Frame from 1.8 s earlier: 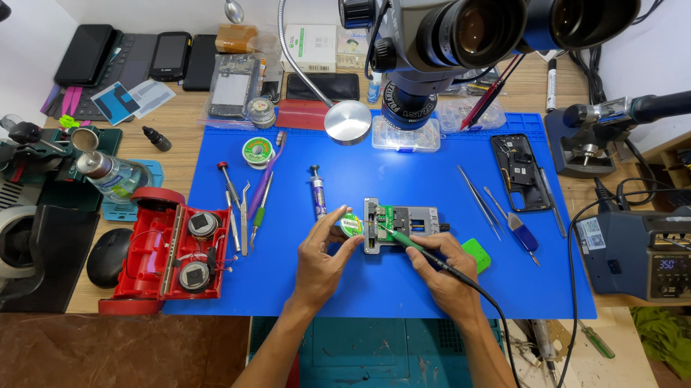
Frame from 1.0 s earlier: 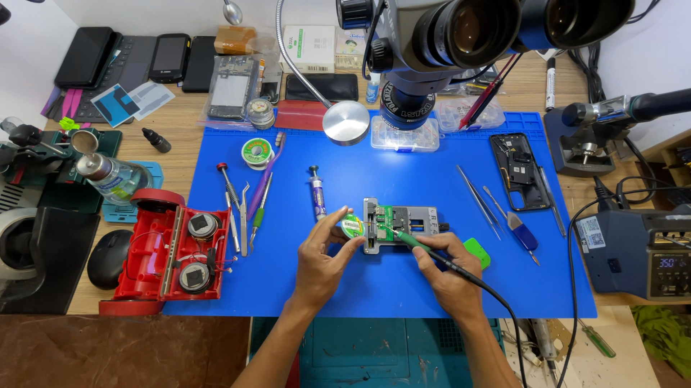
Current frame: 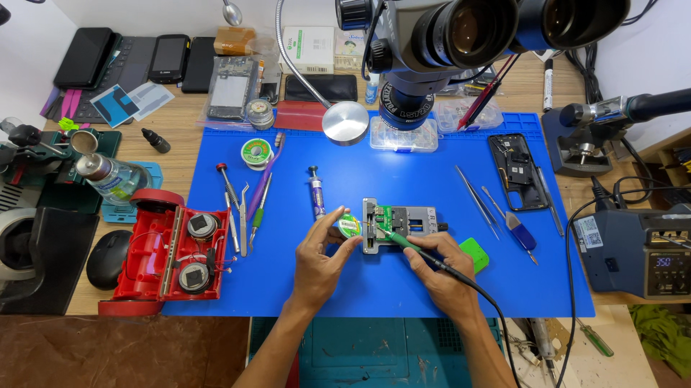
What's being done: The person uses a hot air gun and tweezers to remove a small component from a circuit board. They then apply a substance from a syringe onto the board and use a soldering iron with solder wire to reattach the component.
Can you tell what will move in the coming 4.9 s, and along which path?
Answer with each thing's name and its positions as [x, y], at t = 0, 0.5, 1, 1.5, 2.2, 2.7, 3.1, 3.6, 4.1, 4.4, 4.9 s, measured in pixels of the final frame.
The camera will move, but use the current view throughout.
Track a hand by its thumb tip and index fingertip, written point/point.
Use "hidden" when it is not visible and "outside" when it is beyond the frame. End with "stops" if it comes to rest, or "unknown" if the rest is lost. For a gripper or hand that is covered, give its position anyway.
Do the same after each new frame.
small solder wire spool with green label: [349, 226] [350, 225] [351, 227] [350, 227] [351, 228] [350, 228] [349, 228] [348, 228] [321, 219] [340, 227] [347, 228]
soldering iron with green grip: [429, 258] [433, 256] [430, 257] [429, 256] [435, 257] [431, 258] [431, 259] [430, 257] [453, 258] [438, 256] [431, 256]
left hand: [359, 240]/[345, 207] [360, 240]/[346, 207] [359, 240]/[346, 207] [360, 240]/[346, 208] [360, 242]/[347, 209] [359, 242]/[347, 209] [359, 243]/[345, 209] [357, 242]/[343, 209] [332, 228]/[309, 204] [351, 238]/[331, 208] [357, 241]/[340, 209]
right hand: [408, 252]/[408, 239] [413, 250]/[413, 236] [410, 251]/[410, 238] [409, 251]/[410, 238] [415, 251]/[415, 239] [411, 253]/[412, 240] [411, 251]/[410, 239] [409, 251]/[409, 239] [427, 247]/[428, 240] [415, 248]/[415, 238] [410, 247]/[412, 238]

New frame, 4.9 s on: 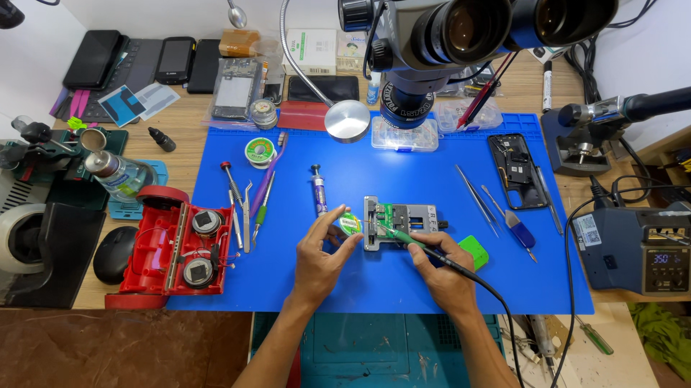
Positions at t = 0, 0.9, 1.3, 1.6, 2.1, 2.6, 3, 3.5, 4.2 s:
small solder wire spool with green label: [349, 224] [349, 224] [325, 215] [325, 214] [328, 214] [320, 211] [296, 211] [293, 219] hidden
soldering iron with green grip: [431, 252] [426, 254] [450, 249] [431, 220] [434, 225] [431, 219] [486, 260] outside outside
left hand: [358, 238]/[342, 206] [358, 237]/[341, 206] [339, 224]/[316, 200] [336, 224]/[314, 200] [338, 224]/[316, 199] [332, 219]/[309, 197] [308, 220]/[289, 207] [303, 221]/[294, 210] [321, 227]/[323, 213]
right hand: [411, 244]/[412, 235] [404, 245]/[405, 236] [431, 238]/[425, 224] [405, 245]/[412, 217] [406, 245]/[415, 227] [403, 247]/[412, 216] [473, 253]/[469, 226] outside outside

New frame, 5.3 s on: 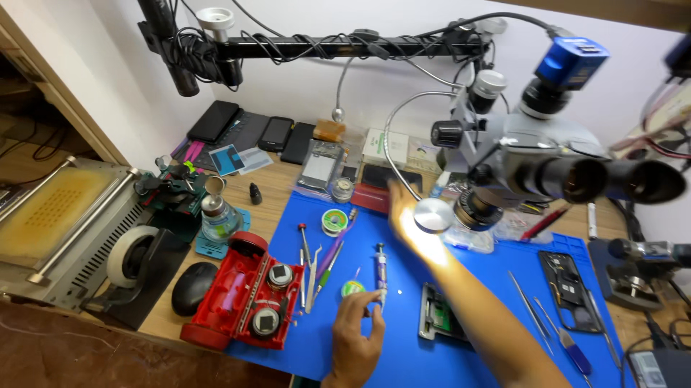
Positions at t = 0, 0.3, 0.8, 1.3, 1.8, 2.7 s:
right hand: [405, 198]/[405, 181] [410, 171]/[414, 165] [398, 160]/[413, 159] [391, 147]/[415, 158] [395, 147]/[416, 157] [364, 182]/[362, 178]

